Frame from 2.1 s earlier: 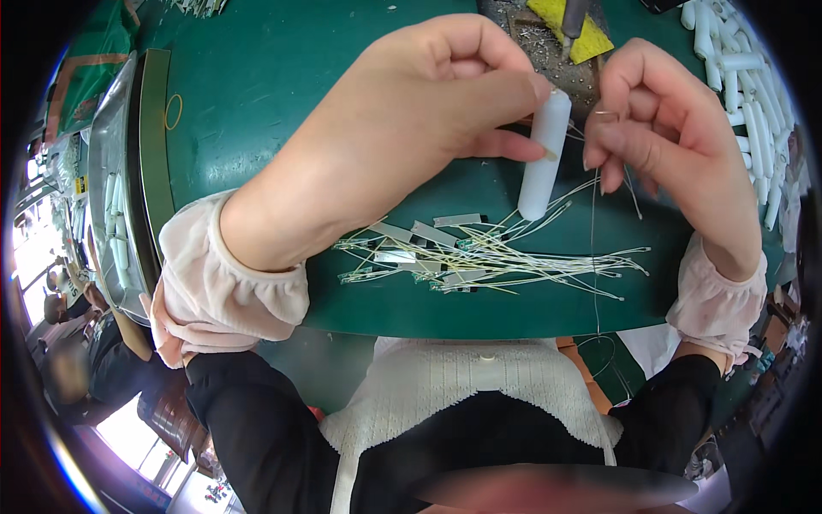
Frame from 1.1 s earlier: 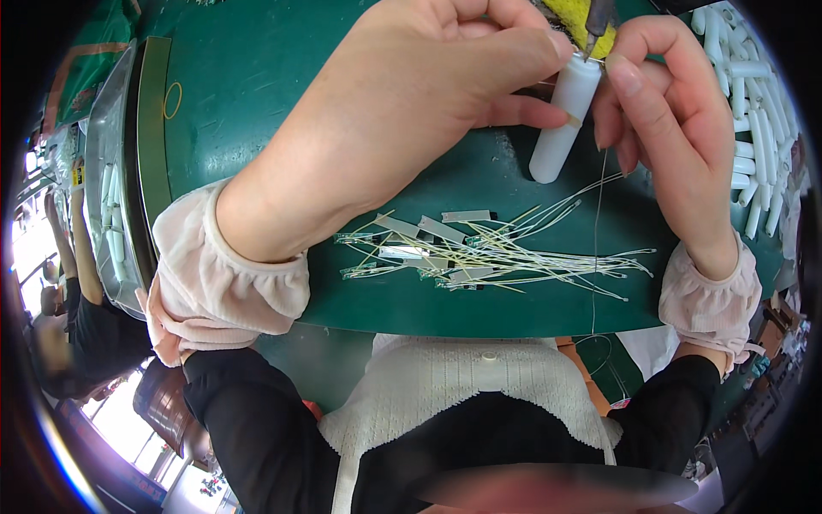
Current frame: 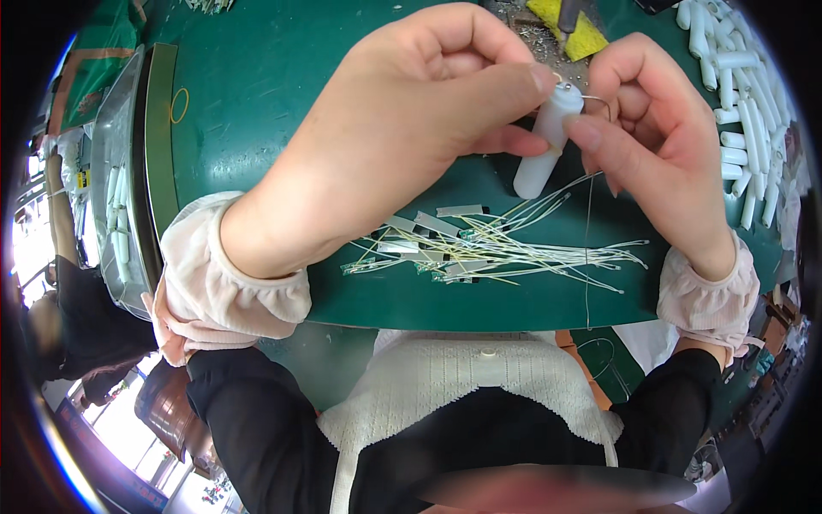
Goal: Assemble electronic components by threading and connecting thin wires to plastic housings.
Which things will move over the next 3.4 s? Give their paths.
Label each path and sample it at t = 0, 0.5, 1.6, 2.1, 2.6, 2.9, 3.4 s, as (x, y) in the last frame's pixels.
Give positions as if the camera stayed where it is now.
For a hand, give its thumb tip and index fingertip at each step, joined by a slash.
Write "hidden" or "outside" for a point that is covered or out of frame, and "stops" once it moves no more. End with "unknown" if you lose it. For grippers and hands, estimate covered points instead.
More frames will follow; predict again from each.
white plastic tube housing: (547, 141) (210, 314) hidden hidden hidden hidden hidden
white plastic tube housing: hidden hidden (641, 147) (595, 189) (605, 188) stops
thin solder wire: (588, 225) (692, 236) (655, 256) (624, 253) (630, 253) (629, 247) (627, 245)
left hand: (502, 21)/(488, 33) (163, 316)/(157, 322) (486, 184)/(495, 177) (551, 156)/(562, 139) (557, 189)/(578, 161) (567, 178)/(569, 166) (610, 158)/(599, 153)
right hand: (585, 119)/(598, 97) (763, 132)/(745, 127) (683, 154)/(676, 118) (608, 187)/(623, 142) (614, 195)/(623, 138) (621, 192)/(626, 136) (627, 200)/(630, 130)

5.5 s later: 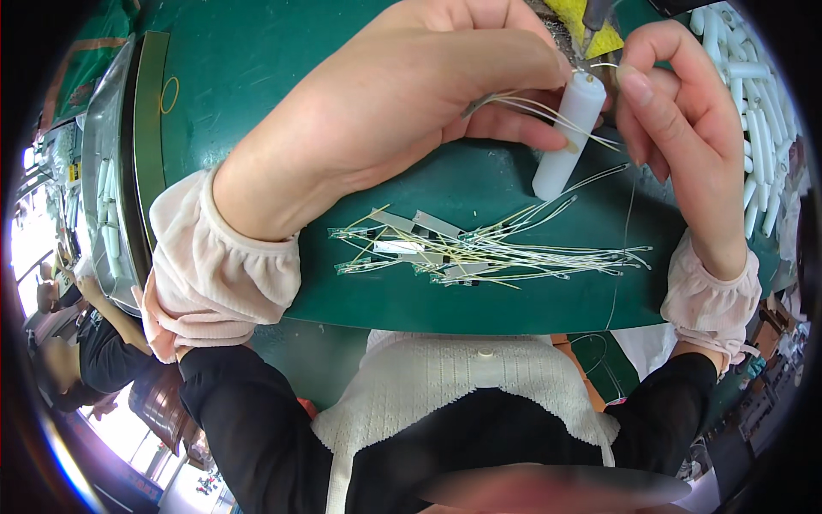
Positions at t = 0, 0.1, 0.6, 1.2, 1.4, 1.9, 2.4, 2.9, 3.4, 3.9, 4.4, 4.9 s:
white plastic tube housing: (569, 136) (568, 135) (574, 190) (590, 199) (588, 195) (585, 186) (590, 178) (587, 143) (577, 115) (587, 119) (580, 124) (552, 247)
small circuit board with wire leads: (511, 100) (510, 99) (560, 191) (576, 196) (570, 185) (575, 187) (583, 168) (575, 125) (554, 87) (562, 85) (558, 95) (528, 225)
thin solder wire: hidden (627, 217) (625, 259) (637, 264) (638, 262) (638, 251) (638, 246) (635, 225) (624, 210) (626, 212) (629, 214) (641, 223)
left hand: (540, 44)/(548, 55) (540, 47)/(547, 58) (576, 140)/(568, 144) (591, 158)/(586, 149) (574, 155)/(567, 143) (588, 162)/(581, 140) (597, 127)/(591, 128) (580, 67)/(570, 81) (551, 33)/(549, 42) (565, 20)/(565, 38) (563, 40)/(558, 51) (551, 133)/(519, 155)

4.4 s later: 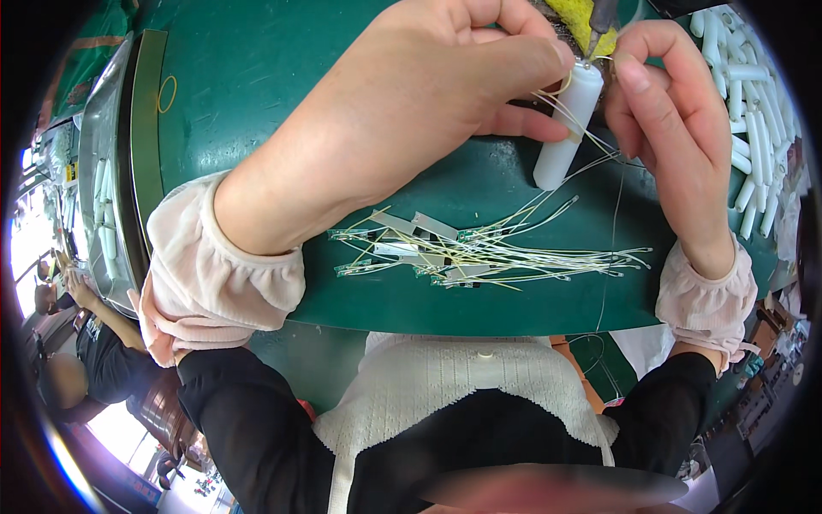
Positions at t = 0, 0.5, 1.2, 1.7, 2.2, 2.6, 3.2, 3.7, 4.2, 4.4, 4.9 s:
white plastic tube housing: (568, 126) (539, 243) hidden hidden hidden hidden hidden hidden hidden hidden hidden
white plastic tube housing: hidden hidden hidden hidden (691, 106) (594, 198) (566, 197) (565, 172) (563, 137) stops
small circuit board with wire leads: (546, 98) (516, 222) hidden hidden hidden hidden hidden hidden hidden hidden hidden
small circuit board with wire leads: hidden hidden hidden hidden hidden (521, 217) (549, 210) (515, 173) (509, 121) (505, 112) (505, 111)
thin solder wire: (616, 212) (630, 222) (663, 280) (678, 263) (678, 286) (608, 285) (603, 266) (600, 239) (599, 226) (595, 220) (593, 218)
left hand: (551, 45)/(546, 55) (537, 134)/(508, 156) (242, 316)/(236, 289) (488, 196)/(481, 189) (483, 198)/(478, 198) (489, 174)/(509, 164) (561, 183)/(561, 176) (554, 119)/(550, 124) (542, 55)/(542, 63) (544, 52)/(544, 59) (543, 47)/(543, 56)
right hand: (634, 61)/(613, 59) (658, 89)/(653, 97) (695, 29)/(704, 33) (696, 40)/(711, 43) (695, 96)/(699, 75) (617, 186)/(617, 164) (563, 190)/(599, 148) (591, 166)/(605, 112) (615, 84)/(606, 84) (618, 82)/(606, 79) (609, 84)/(608, 90)

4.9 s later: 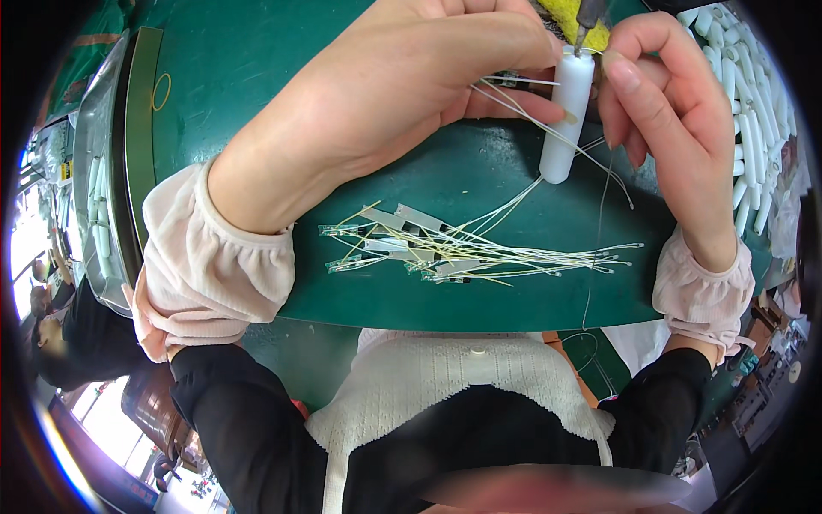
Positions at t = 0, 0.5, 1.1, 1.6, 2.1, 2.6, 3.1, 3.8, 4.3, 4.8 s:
white plastic tube housing: (566, 116) (569, 129) (567, 135) (568, 136) (571, 137) (573, 142) (578, 136) (573, 123) stops
small circuit board with wire leads: (503, 94) (513, 112) (515, 117) (529, 135) (572, 193) (534, 148) (543, 140) (533, 113) (534, 102) (532, 102)
thin solder wire: (600, 212) (604, 221) (607, 220) (607, 219) (607, 223) (612, 225) (613, 221) (612, 218) stops
left hand: (544, 25)/(544, 34) (545, 53)/(540, 61) (562, 118)/(566, 98) (580, 122)/(581, 104) (592, 129)/(596, 107) (538, 101)/(541, 88) (543, 91)/(547, 86) (541, 52)/(549, 51) (540, 43)/(545, 45) (537, 41)/(544, 45)
right hand: (615, 67)/(614, 75) (595, 103)/(589, 56) (594, 121)/(587, 64) (595, 128)/(586, 68) (597, 130)/(585, 64) (602, 136)/(579, 80) (604, 121)/(580, 69) (630, 78)/(621, 73) (623, 70)/(612, 70) (622, 65)/(614, 64)

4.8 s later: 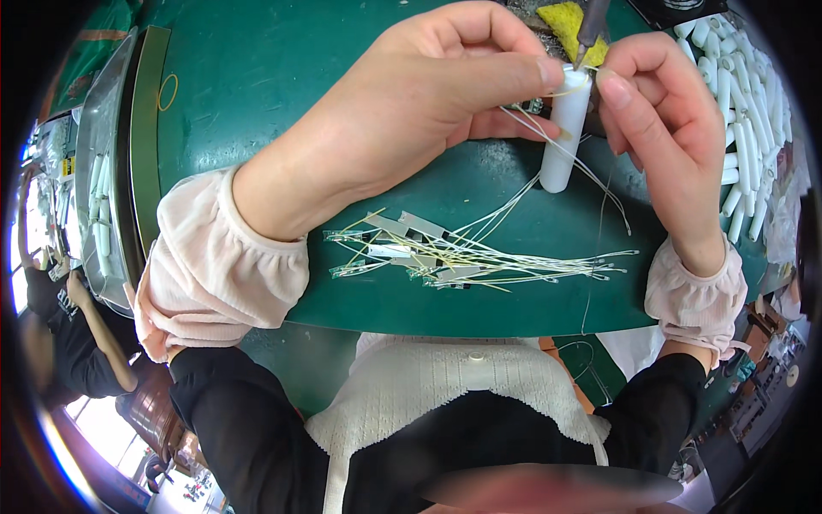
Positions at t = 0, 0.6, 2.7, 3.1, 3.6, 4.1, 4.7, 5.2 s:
white plastic tube housing: (565, 130) (577, 184) hidden hidden hidden hidden hidden hidden
white plastic tube housing: hidden hidden (561, 240) (616, 196) (612, 190) (554, 198) (554, 199) (540, 175)
small circuit board with wire leads: (528, 116) (542, 191) hidden hidden hidden hidden hidden hidden
small circuit board with wire leads: hidden hidden (464, 216) (440, 204) (453, 210) (528, 203) (504, 170) (490, 141)
small circuit board with wire leads: hidden hidden hidden (417, 197) (438, 204) (458, 211) stops
thin solder wire: (600, 218) (609, 231) (570, 294) (591, 300) (607, 287) (584, 264) (595, 277) (588, 253)
left hand: (533, 58)/(540, 62) (566, 134)/(555, 141) (443, 207)/(462, 191) (389, 190)/(419, 173) (394, 227)/(408, 219) (524, 180)/(531, 169) (558, 182)/(548, 174) (540, 127)/(531, 133)
right hand: (612, 79)/(605, 78) (622, 90)/(615, 100) (588, 231)/(575, 211) (639, 182)/(637, 157) (653, 185)/(640, 140) (570, 206)/(583, 169) (532, 194)/(581, 161) (548, 166)/(562, 122)

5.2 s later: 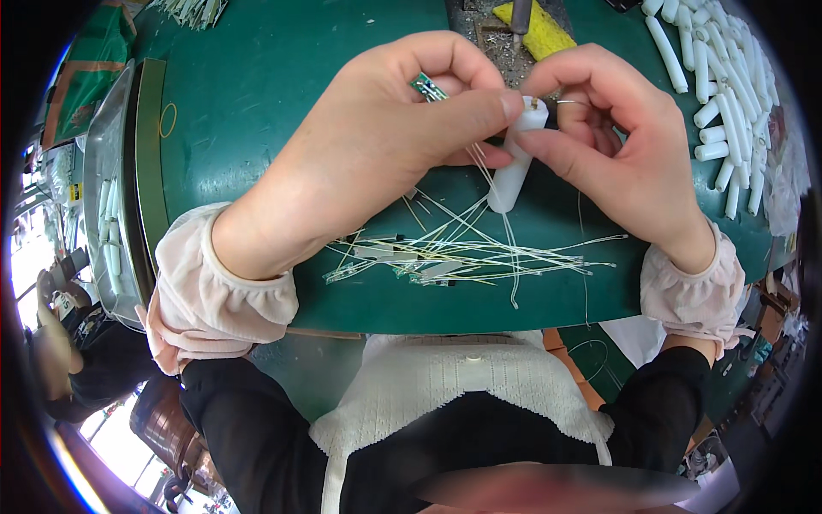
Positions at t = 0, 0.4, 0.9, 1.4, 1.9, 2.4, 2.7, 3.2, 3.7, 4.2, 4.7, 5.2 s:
white plastic tube housing: (518, 154) (514, 141) (509, 124) (514, 116) (519, 117) (517, 125) (522, 143) (522, 152) (521, 150) (530, 160) (539, 166) (534, 160)
small circuit board with wire leads: (456, 122) (450, 126) (449, 110) (450, 104) (451, 107) (455, 125) hidden hidden hidden hidden (500, 185) (496, 166)
thin solder wire: (582, 238) (576, 225) (569, 205) (571, 198) (565, 202) (563, 205) (566, 218) (567, 227) (566, 230) (574, 232) (581, 237) (580, 238)
left hand: (509, 99)/(501, 109) (489, 76)/(486, 84) (484, 48)/(477, 63) (482, 33)/(479, 52) (481, 32)/(481, 51) (483, 58)/(475, 71) unknown
right hand: (527, 145)/(536, 93) (530, 127)/(529, 75) (566, 74)/(560, 60) (576, 62)/(567, 61) (548, 93)/(561, 78) (543, 102)/(560, 90) (537, 125)/(539, 75) (535, 144)/(535, 86) (532, 143)/(529, 84) (551, 157)/(536, 98) (569, 173)/(549, 111) (571, 160)/(547, 96)

